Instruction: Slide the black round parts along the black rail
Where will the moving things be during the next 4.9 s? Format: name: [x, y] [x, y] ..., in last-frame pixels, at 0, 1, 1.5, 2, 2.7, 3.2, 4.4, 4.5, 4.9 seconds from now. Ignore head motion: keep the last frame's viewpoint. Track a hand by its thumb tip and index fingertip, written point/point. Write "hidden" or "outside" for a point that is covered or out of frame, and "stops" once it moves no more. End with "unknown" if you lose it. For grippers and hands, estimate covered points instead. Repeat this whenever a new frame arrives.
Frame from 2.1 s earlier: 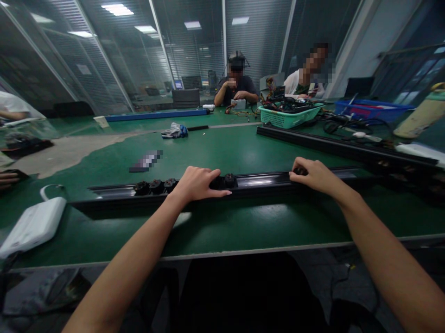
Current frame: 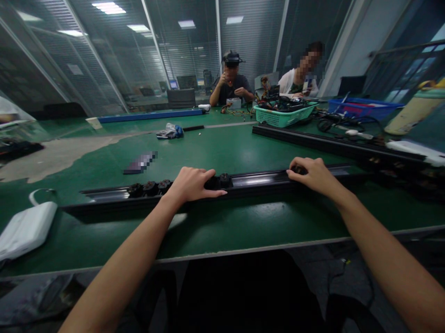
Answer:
black round part: [298, 169] [302, 169] [303, 170] [303, 169] [308, 169] [308, 169] [311, 167] stops
right hand: [287, 173]/[291, 173] [290, 172]/[294, 172] [291, 172]/[296, 172] [292, 172]/[296, 172] [296, 171]/[299, 171] [296, 172]/[300, 171] [299, 170]/[305, 170] stops

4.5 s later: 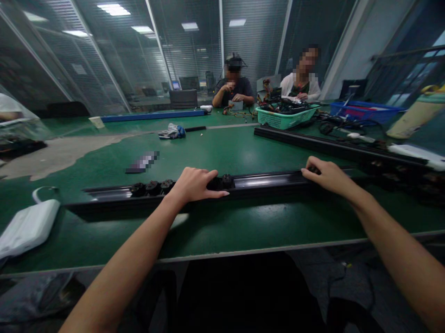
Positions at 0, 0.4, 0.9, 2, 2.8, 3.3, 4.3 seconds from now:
black round part: [314, 169] [317, 169] [318, 169] [323, 170] [325, 169] [326, 169] [330, 168]
right hand: [302, 172]/[308, 172] [305, 172]/[309, 172] [306, 171]/[311, 171] [311, 170]/[314, 171] [312, 170]/[317, 171] [313, 170]/[318, 171] [317, 170]/[322, 171]

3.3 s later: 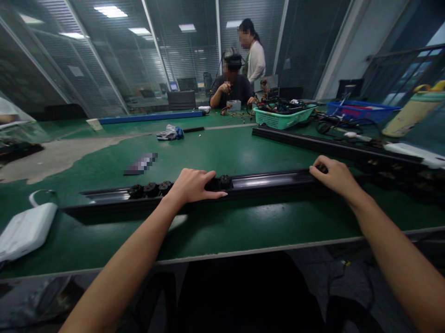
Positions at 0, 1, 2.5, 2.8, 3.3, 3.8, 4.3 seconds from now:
black round part: [323, 168] [326, 167] [332, 166] [334, 166] [335, 166] [338, 166] [342, 166]
right hand: [310, 169]/[315, 170] [314, 170]/[319, 171] [319, 166]/[327, 169] [320, 166]/[326, 168] [321, 166]/[330, 168] [323, 166]/[334, 169] [326, 165]/[336, 169]

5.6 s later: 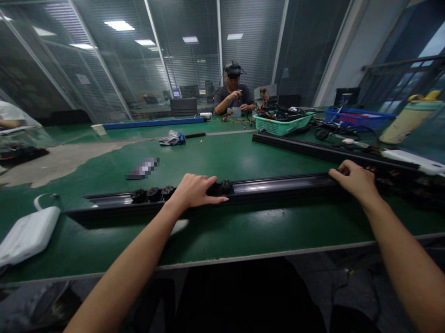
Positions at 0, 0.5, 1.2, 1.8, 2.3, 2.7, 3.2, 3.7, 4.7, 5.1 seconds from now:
black round part: [344, 172] [346, 172] [349, 172] [354, 172] [356, 172] [358, 171] [364, 171] [369, 170] [385, 173] hidden
right hand: [329, 172]/[339, 174] [332, 172]/[341, 174] [335, 171]/[345, 173] [338, 172]/[348, 173] unknown

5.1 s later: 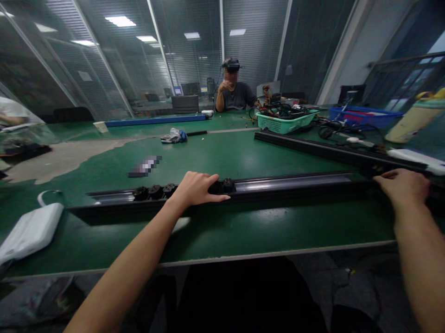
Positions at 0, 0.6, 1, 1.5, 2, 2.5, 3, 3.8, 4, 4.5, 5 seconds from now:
right hand: [374, 176]/[380, 179] [278, 183]/[272, 179] [223, 189]/[225, 184] [222, 189]/[227, 185] [224, 189]/[228, 185] [225, 189]/[230, 185] [225, 189]/[230, 186] [227, 189]/[231, 185] [227, 190]/[231, 186] [230, 189]/[234, 186] [230, 189]/[236, 186]

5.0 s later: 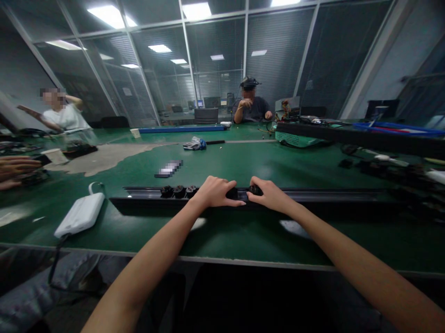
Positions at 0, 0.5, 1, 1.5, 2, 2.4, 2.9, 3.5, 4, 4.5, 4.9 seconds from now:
black round part: [255, 190] [257, 190] [258, 190] [260, 189] [261, 189] [261, 189] [263, 189] [266, 189] stops
right hand: [248, 194]/[253, 191] [250, 194]/[255, 191] [251, 194]/[255, 191] [252, 193]/[257, 192] [254, 193]/[258, 190] [254, 194]/[258, 191] [255, 193]/[259, 191] [259, 193]/[262, 191] [259, 193]/[263, 190] stops

